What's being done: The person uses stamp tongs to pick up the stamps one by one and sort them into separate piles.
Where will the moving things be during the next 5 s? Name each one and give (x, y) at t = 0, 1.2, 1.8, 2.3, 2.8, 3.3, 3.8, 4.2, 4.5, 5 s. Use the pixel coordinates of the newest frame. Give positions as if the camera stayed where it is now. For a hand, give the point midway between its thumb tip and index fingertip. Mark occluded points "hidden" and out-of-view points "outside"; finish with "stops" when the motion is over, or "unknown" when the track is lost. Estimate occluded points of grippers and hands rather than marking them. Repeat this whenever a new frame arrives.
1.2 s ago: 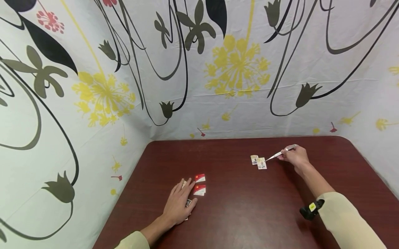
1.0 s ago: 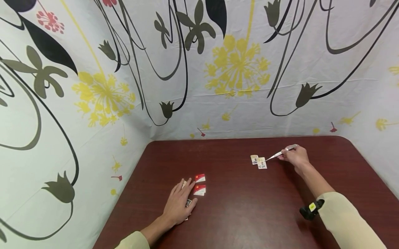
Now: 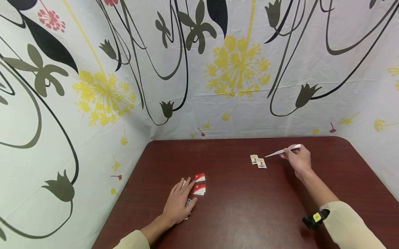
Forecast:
metal stamp tongs: (282, 151) (218, 167) (203, 173) (201, 173) (200, 173) (202, 171) (206, 168) (208, 167) stops
cream and orange stamp: (184, 183) (184, 183) (184, 183) (184, 183) (184, 183) (189, 184) (192, 182) stops
right hand: (289, 149) (224, 164) (210, 170) (207, 170) (205, 171) (207, 168) (212, 166) stops

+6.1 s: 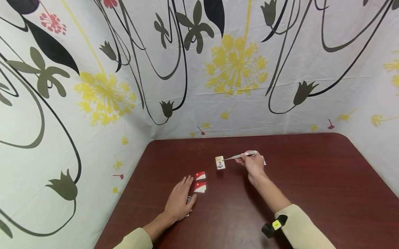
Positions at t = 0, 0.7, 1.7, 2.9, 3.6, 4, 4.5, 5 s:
metal stamp tongs: (240, 156) (284, 158) (289, 157) (289, 160) (246, 170) (226, 176) (206, 182) (202, 182)
cream and orange stamp: (220, 163) (261, 164) (268, 164) stops
left hand: (198, 187) (198, 187) (198, 187) (194, 183) (184, 188) (183, 196) (186, 196) unknown
right hand: (247, 154) (290, 157) (294, 156) (295, 158) (254, 167) (233, 172) (213, 179) (208, 178)

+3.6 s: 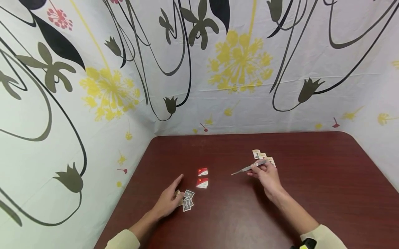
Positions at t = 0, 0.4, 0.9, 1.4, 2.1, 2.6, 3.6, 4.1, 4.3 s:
metal stamp tongs: (249, 167) (228, 173) (208, 179) (205, 179) (202, 178) (200, 181) (202, 180) (207, 176) (208, 175)
cream and orange stamp: (178, 193) (178, 193) (181, 197) (184, 194) (188, 190) (188, 190) (187, 189) (189, 188) (191, 186)
pile of grey stamps: (188, 200) (188, 200) (189, 199) (192, 198) (196, 196) stops
left hand: (186, 184) (185, 192) (189, 192) unknown
right hand: (257, 165) (236, 169) (215, 175) (210, 175) (207, 176) (205, 180) (207, 178) (213, 174) (215, 173)

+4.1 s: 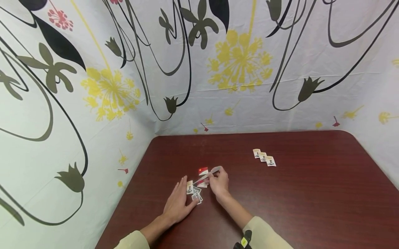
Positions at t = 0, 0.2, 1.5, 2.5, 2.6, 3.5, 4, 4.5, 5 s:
metal stamp tongs: (207, 176) (209, 174) (270, 157) (300, 153) (300, 153) (302, 154) (279, 155) (240, 169) (209, 179)
cream and orange stamp: (190, 187) (192, 185) (249, 166) (278, 164) stops
right hand: (213, 173) (215, 172) (278, 154) (306, 151) (306, 151) (308, 152) (286, 152) (247, 164) (214, 175)

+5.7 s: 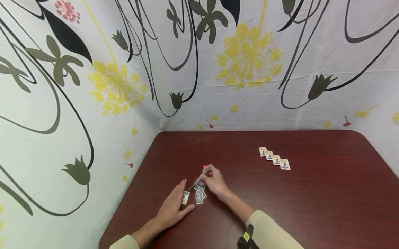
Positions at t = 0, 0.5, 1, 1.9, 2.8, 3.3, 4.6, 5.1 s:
metal stamp tongs: (199, 179) (199, 178) (206, 175) (241, 165) (241, 172) (242, 171) (241, 167) (239, 173)
cream and orange stamp: (186, 198) (186, 198) (191, 192) (221, 174) (223, 178) (222, 176) (223, 177) (221, 182)
right hand: (205, 175) (203, 176) (212, 171) (248, 163) (247, 169) (248, 170) (246, 165) (245, 171)

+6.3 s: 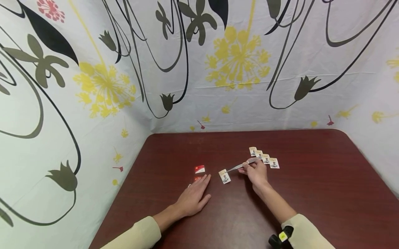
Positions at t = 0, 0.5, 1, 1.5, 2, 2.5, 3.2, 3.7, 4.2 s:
metal stamp tongs: (242, 165) (281, 157) (305, 160) (306, 162) (310, 161) (286, 153) (228, 158) (217, 160) (218, 159)
cream and orange stamp: (224, 176) (259, 164) (280, 165) stops
right hand: (249, 163) (288, 155) (310, 160) (312, 162) (318, 159) (293, 151) (234, 156) (224, 157) (223, 157)

